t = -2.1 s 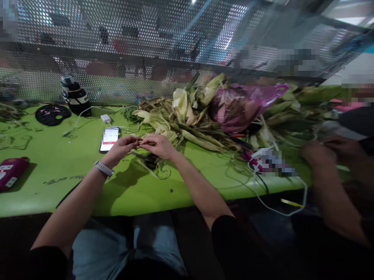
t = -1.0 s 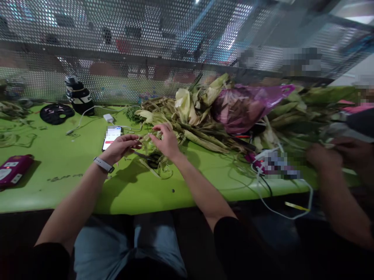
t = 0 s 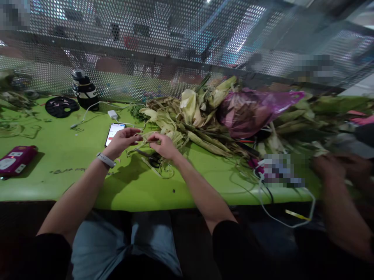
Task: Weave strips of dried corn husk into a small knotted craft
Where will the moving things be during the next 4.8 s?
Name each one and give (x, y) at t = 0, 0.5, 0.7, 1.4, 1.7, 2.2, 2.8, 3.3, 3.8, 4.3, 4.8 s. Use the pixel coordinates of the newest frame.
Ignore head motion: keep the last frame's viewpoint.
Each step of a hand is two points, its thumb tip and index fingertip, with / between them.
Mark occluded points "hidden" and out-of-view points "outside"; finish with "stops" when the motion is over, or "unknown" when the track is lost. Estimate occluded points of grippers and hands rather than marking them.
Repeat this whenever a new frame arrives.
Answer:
thin knotted corn husk strips: (144, 138) (148, 140) (146, 144) (146, 148) (147, 148) (146, 147) (148, 140) stops
left hand: (142, 138)/(140, 133) (146, 146)/(145, 131) (148, 150)/(145, 129) (148, 155)/(144, 130) (148, 155)/(145, 131) (148, 155)/(145, 132) (146, 147)/(147, 140) (145, 145)/(146, 140) (146, 143)/(144, 142) (145, 141)/(143, 140) (144, 140)/(141, 139)
right hand: (150, 144)/(147, 142) (153, 136)/(153, 135) (147, 145)/(145, 141) (146, 150)/(145, 147) (149, 146)/(149, 147) (148, 147)/(148, 149) (154, 133)/(156, 132) (152, 140)/(151, 142) (150, 140)/(150, 140) (149, 143)/(152, 145) (153, 134)/(157, 137)

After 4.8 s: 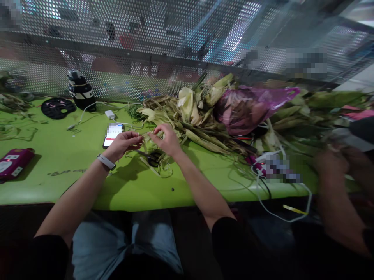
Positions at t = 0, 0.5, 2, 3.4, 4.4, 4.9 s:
left hand: (142, 139)/(139, 138) (139, 136)/(137, 134) (148, 144)/(145, 143) (152, 149)/(150, 153) (149, 152)/(149, 154) (149, 147)/(147, 149)
right hand: (151, 134)/(154, 136) (144, 143)/(145, 145) (149, 134)/(150, 133) (146, 139)/(147, 139) (157, 138)/(156, 134) (150, 139)/(150, 137)

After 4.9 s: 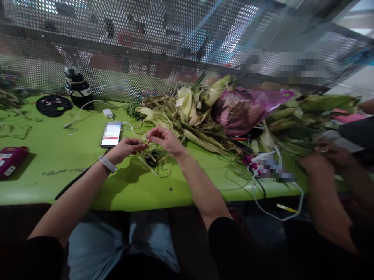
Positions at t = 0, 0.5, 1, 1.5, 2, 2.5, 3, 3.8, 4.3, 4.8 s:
left hand: (148, 146)/(145, 148) (145, 144)/(144, 145) (145, 145)/(144, 145) (143, 146)/(142, 147) (145, 148)/(144, 149) (146, 146)/(143, 148) (144, 142)/(145, 144) (143, 146)/(146, 141) (140, 143)/(141, 143) (142, 136)/(146, 140)
right hand: (149, 139)/(148, 137) (147, 142)/(145, 140) (147, 145)/(144, 146) (146, 146)/(142, 147) (147, 147)/(142, 149) (145, 147)/(142, 148) (145, 146)/(140, 141) (147, 145)/(144, 144) (150, 139)/(147, 139) (146, 144)/(142, 142)

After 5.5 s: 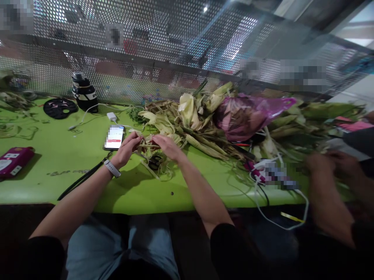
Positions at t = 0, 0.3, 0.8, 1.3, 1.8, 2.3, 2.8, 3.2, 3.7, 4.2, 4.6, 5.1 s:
thin knotted corn husk strips: (146, 142) (146, 141) (146, 138) (149, 136) (152, 134) (151, 138) (149, 140) (149, 142) (146, 143) (148, 142) (146, 148) (148, 148)
left hand: (142, 139)/(143, 140) (143, 141)/(146, 141) (144, 138)/(142, 143) (142, 135)/(144, 137) (144, 136)/(145, 139) (146, 138)/(147, 141) (148, 140)/(142, 147) (150, 147)/(148, 151) (147, 142)/(142, 147) (146, 143)/(141, 147) (153, 155)/(153, 157) (152, 154)/(153, 154)
right hand: (152, 137)/(149, 143) (149, 134)/(147, 142) (153, 134)/(150, 137) (160, 129)/(155, 130) (165, 126)/(158, 127) (160, 130)/(152, 132) (150, 136)/(148, 138) (153, 134)/(151, 139) (146, 147)/(149, 148) (153, 145)/(155, 145) (142, 145)/(140, 146) (145, 142)/(143, 145)

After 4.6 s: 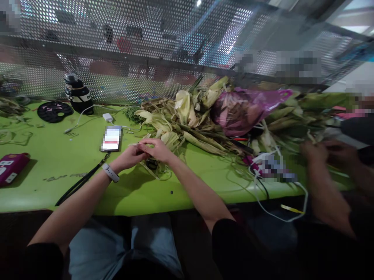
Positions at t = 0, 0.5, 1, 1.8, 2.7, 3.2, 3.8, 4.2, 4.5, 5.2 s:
thin knotted corn husk strips: (143, 149) (146, 148) (145, 143) (144, 141) (142, 143) (144, 146) (146, 143) (140, 142) (139, 145) (144, 142)
left hand: (151, 155)/(150, 157) (149, 154)/(151, 154) (145, 145)/(147, 149) (142, 142)/(141, 148) (142, 141)/(138, 147) (151, 154)/(151, 154) (146, 145)/(146, 146) (140, 139)/(140, 139) (142, 141)/(142, 141) (142, 144)/(144, 146)
right hand: (138, 146)/(138, 147) (141, 143)/(140, 146) (146, 138)/(145, 148) (149, 138)/(151, 139) (143, 147)/(148, 148) (141, 144)/(141, 146) (147, 137)/(147, 137) (140, 148)/(141, 152) (138, 153)/(141, 157) (150, 145)/(145, 143)

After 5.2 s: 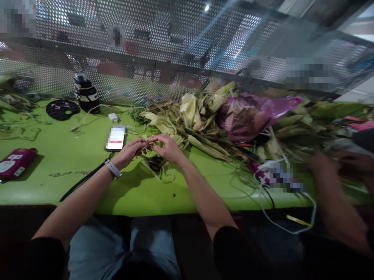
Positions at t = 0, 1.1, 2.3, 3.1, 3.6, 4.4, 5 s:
left hand: (147, 145)/(148, 147) (147, 141)/(147, 143) (146, 143)/(146, 142) (150, 150)/(151, 146) (148, 147)/(148, 145) (148, 143)/(145, 139) (141, 134)/(141, 144)
right hand: (155, 146)/(150, 144) (155, 145)/(153, 142) (154, 146)/(154, 146) (152, 138)/(152, 142) (155, 137)/(157, 138) (151, 146)/(148, 145) (153, 142)/(150, 141)

